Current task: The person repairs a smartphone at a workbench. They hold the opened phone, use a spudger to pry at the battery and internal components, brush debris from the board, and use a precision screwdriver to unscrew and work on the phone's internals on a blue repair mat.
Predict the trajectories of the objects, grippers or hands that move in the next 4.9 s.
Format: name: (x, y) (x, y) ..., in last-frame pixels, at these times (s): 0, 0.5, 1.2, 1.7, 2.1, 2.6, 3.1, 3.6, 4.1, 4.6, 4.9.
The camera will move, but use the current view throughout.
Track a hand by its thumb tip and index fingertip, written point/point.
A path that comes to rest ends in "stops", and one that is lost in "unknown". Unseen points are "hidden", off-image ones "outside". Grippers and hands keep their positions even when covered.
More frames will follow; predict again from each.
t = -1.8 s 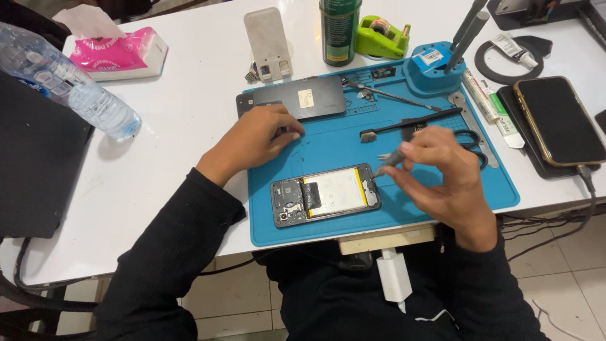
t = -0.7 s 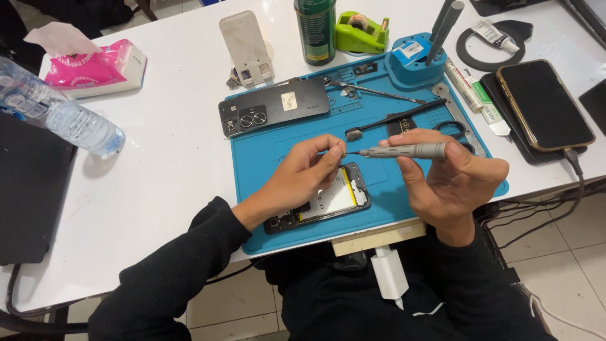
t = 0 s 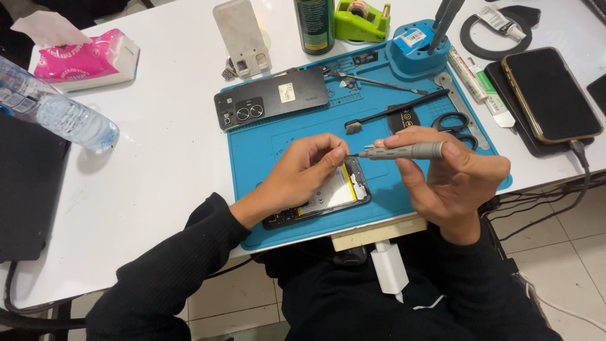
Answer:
gray precision screwdriver: (401, 152) (404, 153) (380, 163) (384, 165) (378, 167) (383, 168) (382, 167) (381, 165) (400, 148) (412, 155) (414, 156)
left hand: (346, 152)/(347, 164) (348, 156)/(351, 162) (358, 188)/(361, 184) (273, 130)/(275, 122) (271, 161)/(271, 143) (273, 156)/(275, 143) (275, 150)/(273, 139) (280, 154)/(278, 150) (285, 139)/(276, 136) (337, 126)/(342, 142) (348, 140)/(349, 158)
right hand: (399, 157)/(448, 142) (401, 157)/(451, 139) (381, 181)/(388, 153) (386, 187)/(390, 154) (377, 193)/(391, 158) (380, 179)/(386, 148) (379, 190)/(390, 160) (380, 184)/(391, 155) (393, 160)/(428, 132) (407, 159)/(463, 153) (408, 157)/(468, 155)

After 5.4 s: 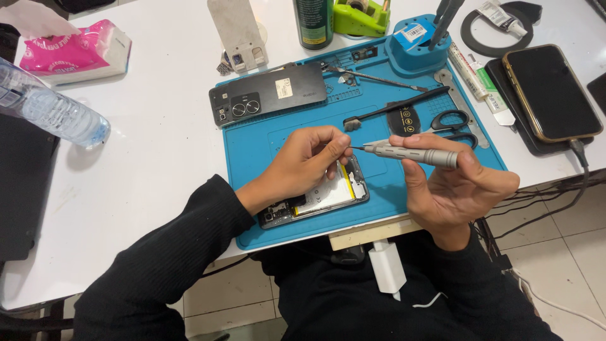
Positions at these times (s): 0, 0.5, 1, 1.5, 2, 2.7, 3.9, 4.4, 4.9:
gray precision screwdriver: (409, 154) (415, 156) (394, 178) (385, 183) (381, 186) (389, 181) (376, 156) (373, 166) (320, 195)
left hand: (347, 141)/(348, 160) (358, 164)/(362, 169) (370, 192)/(357, 203) (367, 191)/(353, 202) (278, 135)/(277, 133) (279, 142)/(276, 137) (325, 140)/(328, 151) (318, 155)/(321, 162) (295, 220)/(303, 206)
right hand: (406, 156)/(463, 156) (411, 161)/(462, 145) (392, 191)/(414, 162) (382, 200)/(397, 173) (378, 207)/(385, 177) (388, 201)/(395, 173) (379, 161)/(419, 152) (375, 169)/(416, 153) (329, 210)/(324, 185)

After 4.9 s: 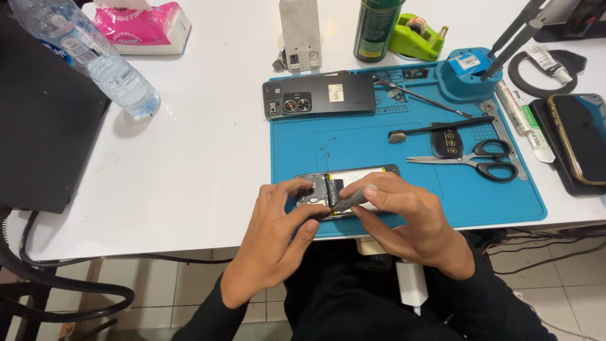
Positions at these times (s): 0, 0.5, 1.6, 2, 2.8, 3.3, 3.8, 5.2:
gray precision screwdriver: (352, 199) (350, 200) (336, 208) (338, 201) (394, 163) (395, 209) (379, 201) (330, 208)
left hand: (318, 220)/(326, 208) (320, 222)/(326, 212) (299, 207)/(311, 194) (277, 180)/(279, 160) (311, 136)/(301, 138) (308, 195)/(315, 203) (312, 197)/(318, 207) (312, 225)/(314, 212)
right hand: (354, 216)/(363, 188) (354, 214)/(359, 189) (341, 232)/(335, 199) (341, 221)/(343, 193) (388, 175)/(422, 149) (389, 212)/(451, 192) (377, 209)/(425, 190) (334, 221)/(338, 197)

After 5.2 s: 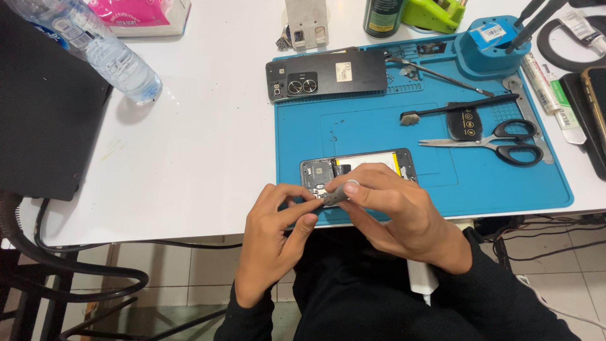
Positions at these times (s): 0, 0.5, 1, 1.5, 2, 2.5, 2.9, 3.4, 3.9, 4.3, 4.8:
gray precision screwdriver: (337, 195) (327, 198) (329, 204) (353, 212) (340, 203) (386, 173) (384, 181) (378, 181) (380, 181) (374, 186) (331, 191)
left hand: (319, 212)/(321, 198) (300, 204)/(315, 195) (311, 139)/(309, 128) (345, 125)/(342, 120) (341, 106)/(335, 103) (316, 175)/(316, 174) (315, 175)/(318, 185) (317, 174)/(320, 188) (317, 174)/(320, 188) (317, 188)/(318, 192) (305, 204)/(312, 193)
right hand: (341, 208)/(344, 184) (328, 221)/(322, 190) (336, 217)/(336, 205) (348, 221)/(364, 215) (344, 213)/(342, 199) (379, 184)/(430, 160) (375, 190)/(434, 167) (376, 190)/(426, 174) (376, 189)/(423, 173) (368, 198)/(407, 172) (334, 205)/(345, 180)

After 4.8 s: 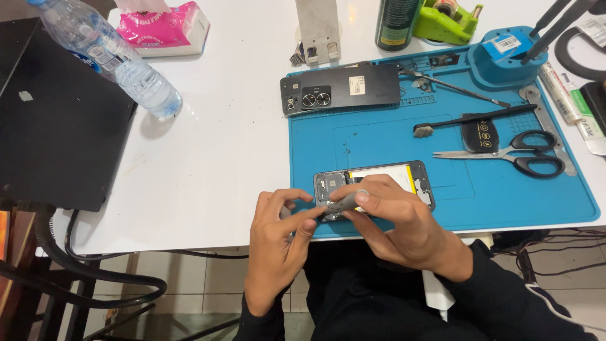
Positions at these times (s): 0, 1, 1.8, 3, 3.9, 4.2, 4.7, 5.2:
gray precision screwdriver: (345, 203) (325, 213) (318, 227) (424, 139) (410, 162) (404, 161) (369, 171) (366, 171)
left hand: (319, 214)/(326, 203) (310, 151)/(306, 137) (338, 151)/(336, 143) (335, 126)/(332, 126) (345, 146)/(343, 163) (351, 152)/(345, 162) (346, 167)/(343, 187) (344, 165)/(342, 189)
right hand: (348, 216)/(358, 192) (320, 219)/(315, 209) (314, 246)/(307, 237) (414, 152)/(466, 128) (402, 169)/(458, 161) (396, 172)/(440, 156) (371, 180)/(385, 153) (367, 183)/(380, 157)

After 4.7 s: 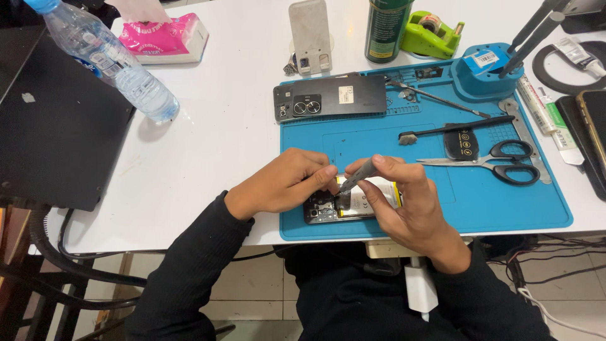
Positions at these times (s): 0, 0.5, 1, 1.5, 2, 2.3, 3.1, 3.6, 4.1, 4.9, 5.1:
gray precision screwdriver: (358, 176) (354, 177) (347, 182) (346, 184) (344, 185) (346, 186) (355, 187) (383, 160) (412, 143) stops
left hand: (336, 173)/(334, 192) (335, 171)/(333, 195) (334, 168)/(332, 191) (335, 167)/(334, 191) (335, 166)/(334, 189) (325, 148)/(328, 149) (339, 160)/(337, 156) (336, 152)/(341, 147) (342, 158)/(339, 155) (333, 143)/(328, 144) (335, 142)/(330, 149)
right hand: (361, 186)/(372, 159) (357, 188)/(368, 162) (354, 192)/(355, 172) (354, 193)/(353, 172) (354, 194)/(351, 173) (350, 209)/(352, 176) (358, 203)/(363, 178) (372, 176)/(397, 150) (406, 149)/(448, 132) (407, 150)/(453, 136) (407, 151)/(453, 138)

